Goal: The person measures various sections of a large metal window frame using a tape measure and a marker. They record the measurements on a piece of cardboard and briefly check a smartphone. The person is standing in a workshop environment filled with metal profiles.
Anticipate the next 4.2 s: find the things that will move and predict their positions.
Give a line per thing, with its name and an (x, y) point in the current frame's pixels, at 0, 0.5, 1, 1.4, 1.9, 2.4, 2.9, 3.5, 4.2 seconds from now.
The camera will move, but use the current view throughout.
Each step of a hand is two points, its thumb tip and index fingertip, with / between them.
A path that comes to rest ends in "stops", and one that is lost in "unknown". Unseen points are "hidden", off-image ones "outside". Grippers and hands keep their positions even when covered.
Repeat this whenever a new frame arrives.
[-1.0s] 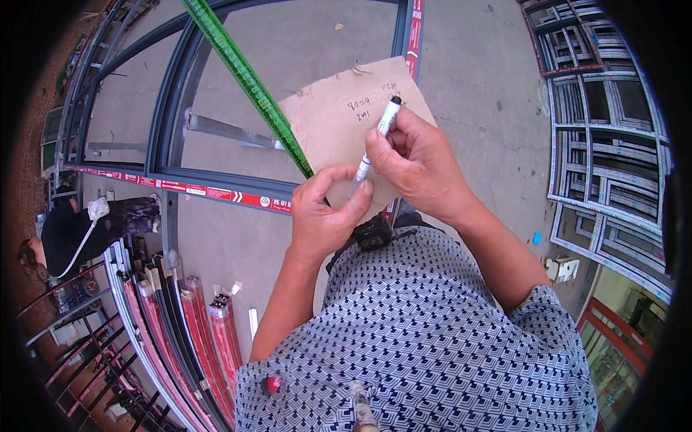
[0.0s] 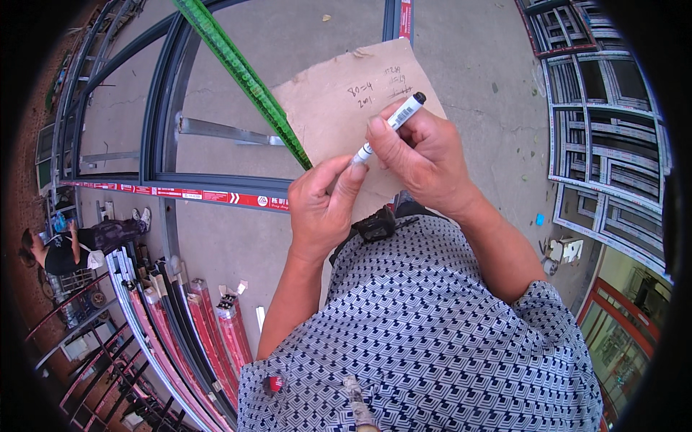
white marker with black end: (389, 127) (424, 108) (395, 124) (388, 127) (388, 126) (393, 123) (391, 122) (396, 123) (397, 121)
cardboard piece with handwritten numbers: (348, 119) (333, 125) stops
tape measure with green blade and black case: (254, 89) (209, 87) (204, 87) (207, 87) (206, 86) (205, 87) stops
left hand: (363, 167)/(356, 163) (325, 166)/(329, 166) (329, 171)/(330, 168) (330, 172)/(331, 168) (329, 171)/(328, 166) stops
right hand: (376, 126)/(379, 135) (405, 103)/(404, 102) (378, 129)/(378, 117) (374, 133)/(373, 118) (374, 132)/(371, 123) (378, 127)/(375, 118) (374, 127)/(372, 118) (380, 127)/(379, 117) (380, 127)/(379, 115)

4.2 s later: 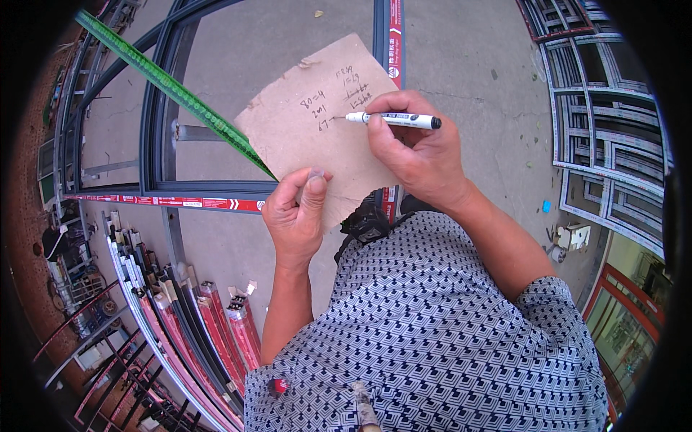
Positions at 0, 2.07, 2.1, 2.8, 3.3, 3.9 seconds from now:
white marker with black end: (390, 119) (363, 142) (364, 141) (265, 132) (299, 76) outside
cardboard piece with handwritten numbers: (322, 130) (332, 122) (333, 122) (292, 112) (320, 61) outside
tape measure with green blade and black case: (186, 98) (219, 92) (214, 91) (100, 142) (132, 59) (159, 24)
left hand: (321, 178)/(321, 172) (341, 177)/(337, 171) (342, 176)/(337, 171) (273, 171)/(277, 166) (288, 117)/(298, 114) (284, 6)/(291, 10)
right hand: (372, 126)/(371, 113) (347, 155)/(350, 158) (346, 155)/(349, 159) (374, 210)/(379, 201) (364, 155)/(350, 163) (339, 66)/(339, 69)

